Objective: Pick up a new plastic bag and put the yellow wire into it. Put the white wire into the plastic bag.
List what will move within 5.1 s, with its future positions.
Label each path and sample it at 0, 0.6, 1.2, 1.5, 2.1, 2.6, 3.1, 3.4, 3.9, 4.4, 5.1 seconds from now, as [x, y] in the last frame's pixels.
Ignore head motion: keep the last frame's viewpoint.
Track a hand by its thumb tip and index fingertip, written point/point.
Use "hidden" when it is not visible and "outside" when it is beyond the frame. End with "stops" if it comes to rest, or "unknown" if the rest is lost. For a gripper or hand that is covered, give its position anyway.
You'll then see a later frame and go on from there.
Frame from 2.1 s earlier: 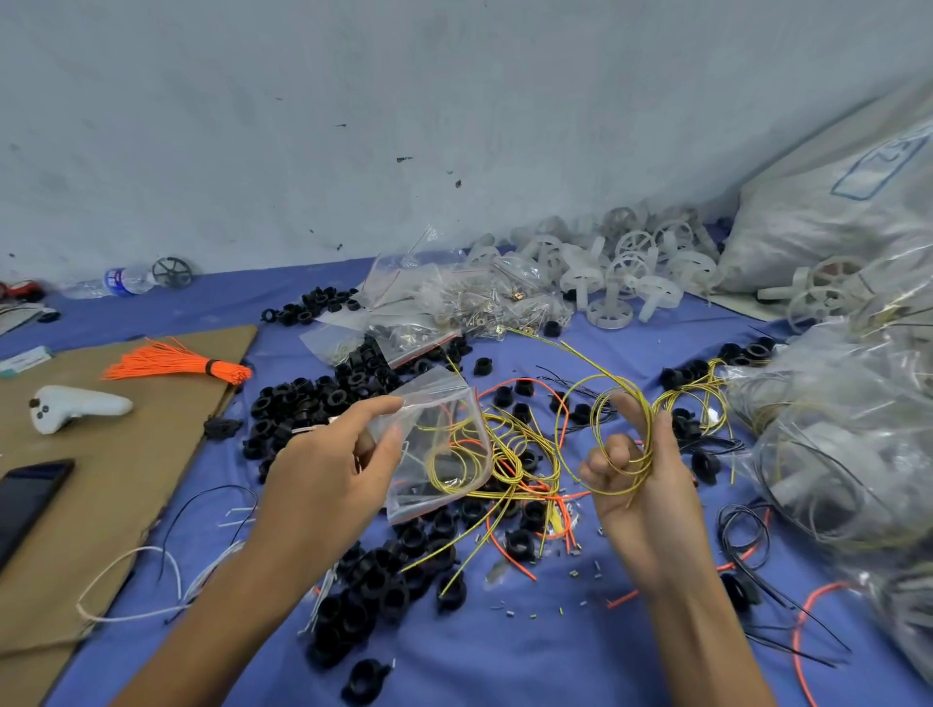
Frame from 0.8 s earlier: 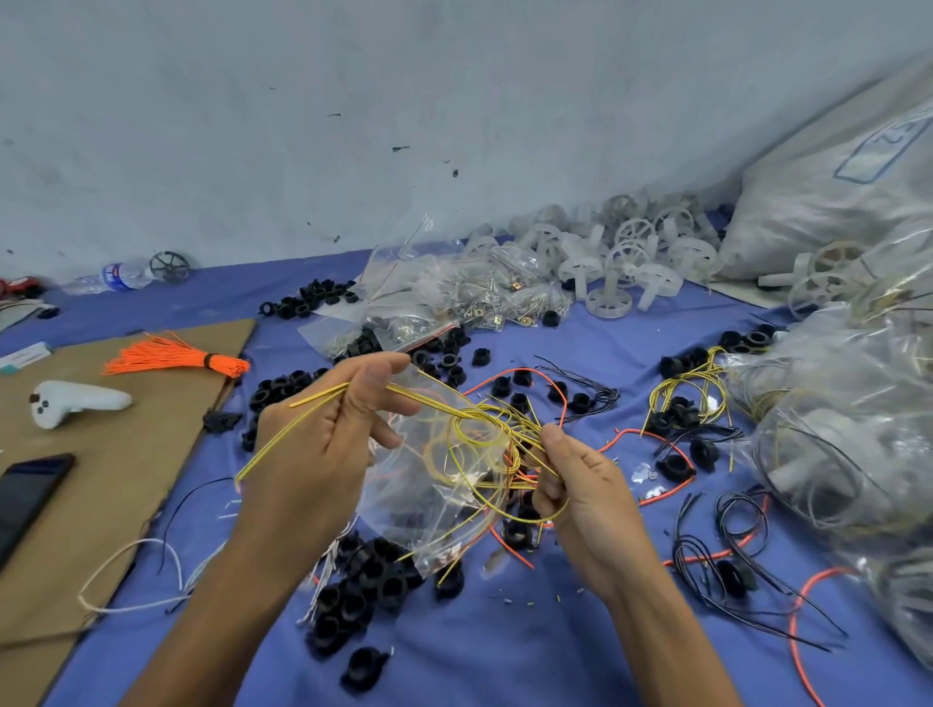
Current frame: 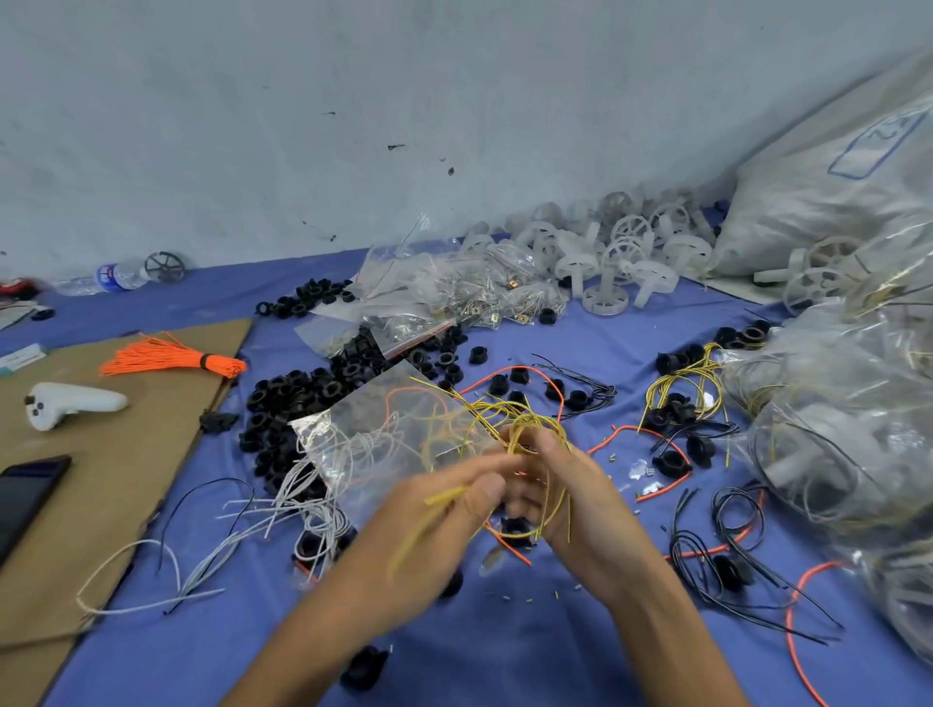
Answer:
clear zip bag with red seal: [382, 434] [384, 434] [360, 416] [391, 441] [411, 435] [394, 411] [396, 410] [410, 430] [433, 454] [428, 452] [468, 452]
yellow wire coil: [525, 474] [567, 482] [419, 490] [266, 439] stops
yellow wire coil: [488, 423] [488, 423] [488, 423] [488, 423] [560, 367] [454, 537] [405, 477] [374, 439] [398, 446] [387, 444] [454, 431]
black wire coil: [695, 566] [695, 566] [695, 566] [695, 566] [695, 566] [695, 566] [695, 566] [695, 566] [695, 549] [628, 545] hidden
left hand: [501, 480]/[536, 460] [441, 493]/[430, 450] [427, 479]/[426, 446] [429, 458]/[434, 446] [410, 428]/[418, 413] [445, 460]/[466, 438] [406, 470]/[457, 429] [406, 440]/[422, 410] [415, 456]/[433, 417] [430, 464]/[446, 420] [435, 525]/[474, 482]
right hand: [536, 428]/[497, 436] [546, 439]/[539, 441] [392, 437]/[373, 438] [390, 344]/[399, 326] [573, 350]/[564, 353] [460, 477]/[431, 462] [426, 420]/[344, 432] [447, 484]/[420, 464] [690, 559]/[698, 546] [606, 487]/[590, 493] [454, 578]/[457, 544]

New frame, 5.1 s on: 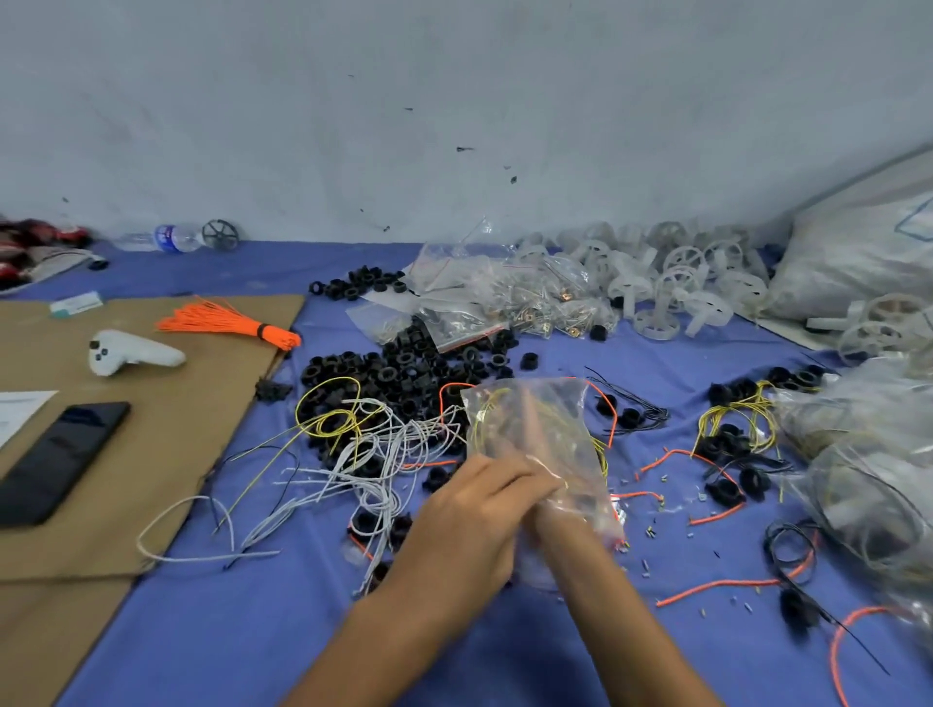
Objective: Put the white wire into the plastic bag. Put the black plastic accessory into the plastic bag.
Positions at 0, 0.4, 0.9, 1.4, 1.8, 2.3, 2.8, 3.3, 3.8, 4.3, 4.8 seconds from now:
clear zip bag with red seal: [542, 452] [545, 495] [545, 495] [545, 495] [545, 495] [545, 495] [564, 480] [563, 470] [557, 476] [557, 476] [537, 469]
yellow wire coil: [525, 430] [542, 460] [542, 460] [542, 460] [542, 460] [542, 460] [550, 455] [542, 436] [547, 448] [547, 448] [539, 445]
white wire coil: [350, 478] [350, 478] [356, 470] [334, 450] [394, 511] [550, 653] [586, 590] [562, 504] [544, 438] stops
black plastic rings: hidden hidden hidden hidden hidden hidden hidden hidden [445, 480] [479, 533] [566, 609]
left hand: [509, 517]/[553, 481] [404, 505]/[403, 507] [400, 503]/[377, 526] [303, 428]/[320, 430] [377, 493]/[403, 488] [521, 626]/[532, 630] [543, 539]/[527, 533] [542, 529]/[548, 516] [431, 487]/[448, 456] [496, 551]/[500, 525] [513, 591]/[541, 567]
right hand: [509, 573]/[513, 540] [544, 629]/[511, 603] [545, 641]/[525, 621] [548, 641]/[525, 620] [548, 636]/[530, 610] [542, 665]/[531, 636] [592, 580]/[582, 597] [526, 434]/[526, 421] [570, 584]/[552, 562] [554, 589]/[546, 562] [564, 591]/[552, 593]

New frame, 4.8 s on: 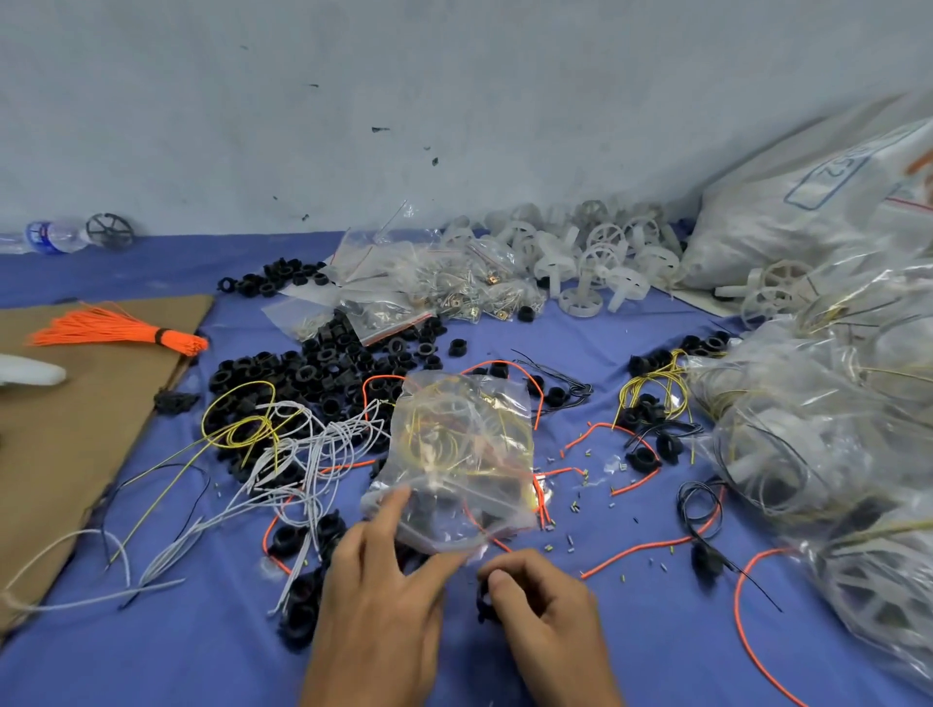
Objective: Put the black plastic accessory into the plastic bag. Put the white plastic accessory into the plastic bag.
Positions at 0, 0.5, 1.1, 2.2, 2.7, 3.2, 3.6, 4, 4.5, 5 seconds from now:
clear zip bag with red seal: [459, 459] [451, 457] [457, 430] hidden [469, 466] [469, 466] [469, 466] [476, 452] [479, 438] [480, 459]
yellow wire coil: [459, 434] [451, 433] [449, 415] hidden [457, 433] [457, 433] [457, 433] [460, 423] hidden hidden
black plastic rings: [491, 598] [475, 610] hidden hidden [500, 480] [500, 480] [500, 480] [498, 498] stops
white plastic spoked wheel: [580, 296] [580, 296] [580, 296] [580, 296] [579, 300] [598, 310] [584, 483] [564, 624] [464, 443] [457, 421]
white plastic spoked wheel: [627, 284] [627, 284] [627, 284] [627, 284] [611, 273] [619, 328] [624, 468] stops
left hand: [434, 589]/[465, 559] [419, 549]/[441, 508] [438, 537]/[446, 462] unknown
right hand: [491, 579]/[476, 583] [470, 585]/[447, 575] [460, 494]/[450, 452] [551, 329]/[543, 323] [564, 289]/[588, 291] [599, 298]/[598, 315] [595, 484]/[593, 475] [571, 639]/[570, 602] [467, 494]/[461, 469] [512, 525]/[483, 517]

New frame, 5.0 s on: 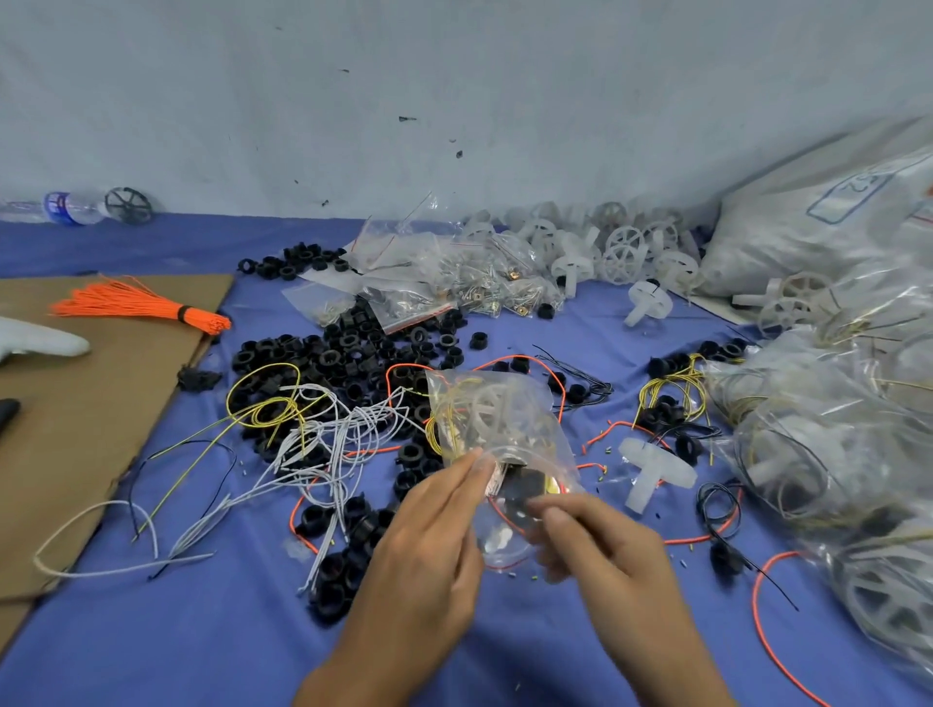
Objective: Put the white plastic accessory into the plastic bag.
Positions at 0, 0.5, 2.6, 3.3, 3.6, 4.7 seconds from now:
white plastic spoked wheel: [655, 466] [655, 466] hidden hidden hidden [504, 422]
left hand: [464, 536]/[487, 455] [474, 518]/[501, 445] unknown
right hand: [548, 515]/[523, 505] [633, 505]/[617, 488] unknown

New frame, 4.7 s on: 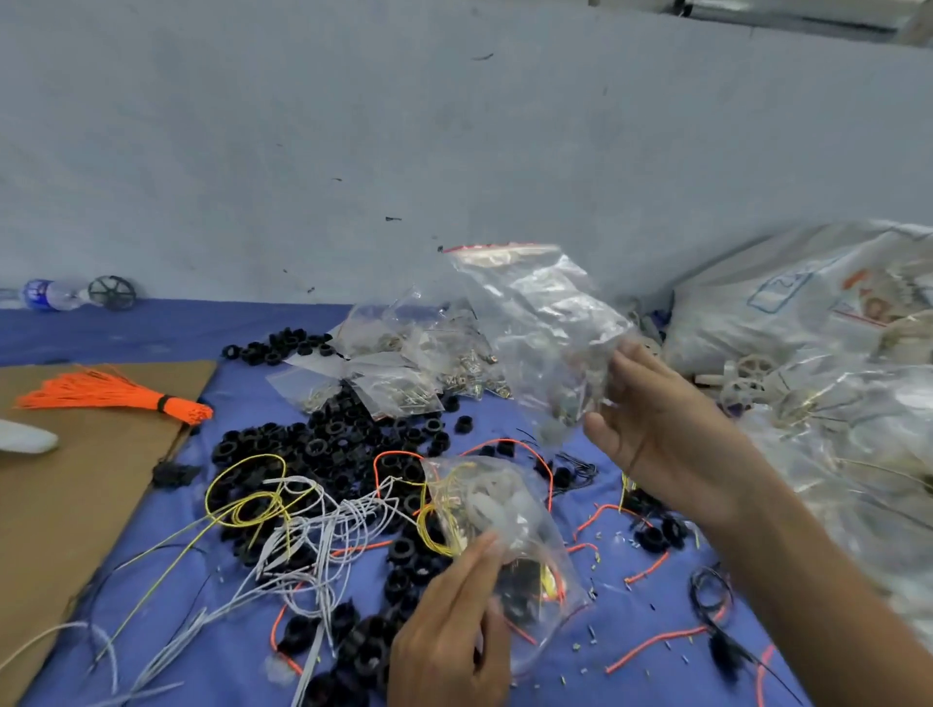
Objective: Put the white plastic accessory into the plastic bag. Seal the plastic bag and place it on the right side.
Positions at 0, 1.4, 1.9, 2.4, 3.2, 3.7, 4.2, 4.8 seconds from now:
clear zip bag with red seal: [503, 547] [491, 538] [494, 533] [533, 537] [572, 543] [493, 585] [496, 588] [522, 561]
yellow wire coil: hidden hidden hidden hidden hidden [478, 662] [468, 652] [514, 622]
white plastic spoked wheel: [503, 518] [492, 519] [490, 516] [519, 521] [560, 537] [496, 567] [496, 578] [516, 566]
left hand: [501, 604]/[518, 548] [460, 641]/[499, 531] [449, 686]/[519, 558] [465, 660]/[515, 550] [484, 549]/[484, 530] [489, 454]/[497, 447] [445, 452]/[457, 454] [439, 460]/[461, 435]
right hand: [606, 360]/[605, 343] [506, 638]/[492, 638] [540, 640]/[580, 605] [510, 603]/[497, 575] [652, 598]/[676, 580] [606, 534]/[613, 516] [590, 568]/[567, 539] [598, 476]/[625, 479]

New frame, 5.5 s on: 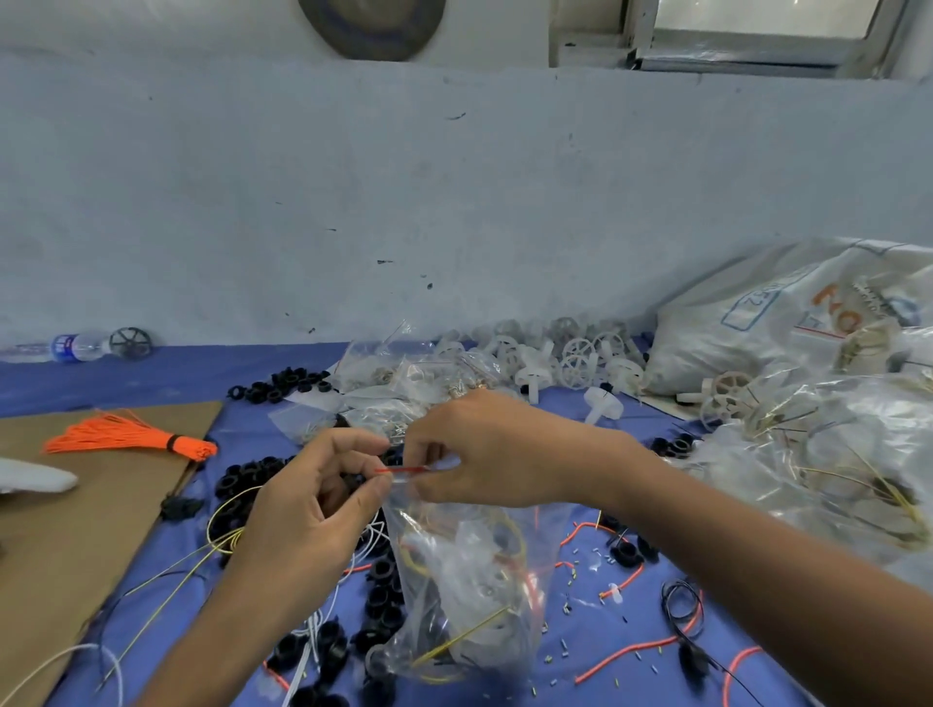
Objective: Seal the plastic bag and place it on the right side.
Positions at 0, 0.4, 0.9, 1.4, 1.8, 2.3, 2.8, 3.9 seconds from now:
white plastic spoked wheel: [474, 568] [466, 579] [462, 576] [465, 579] [467, 578] [465, 580] stops
left hand: [388, 484]/[389, 455] [394, 484]/[392, 453] [388, 486]/[390, 457] [410, 491]/[405, 493] [407, 497]/[411, 494] [420, 493]/[423, 489] [451, 494]/[446, 493] [481, 486]/[478, 484]
right hand: [403, 485]/[414, 474] [396, 486]/[403, 482] [399, 484]/[413, 485] [404, 490]/[423, 484] [424, 492]/[432, 487] [441, 487]/[455, 486] [457, 489]/[465, 487] [488, 481]/[493, 483]

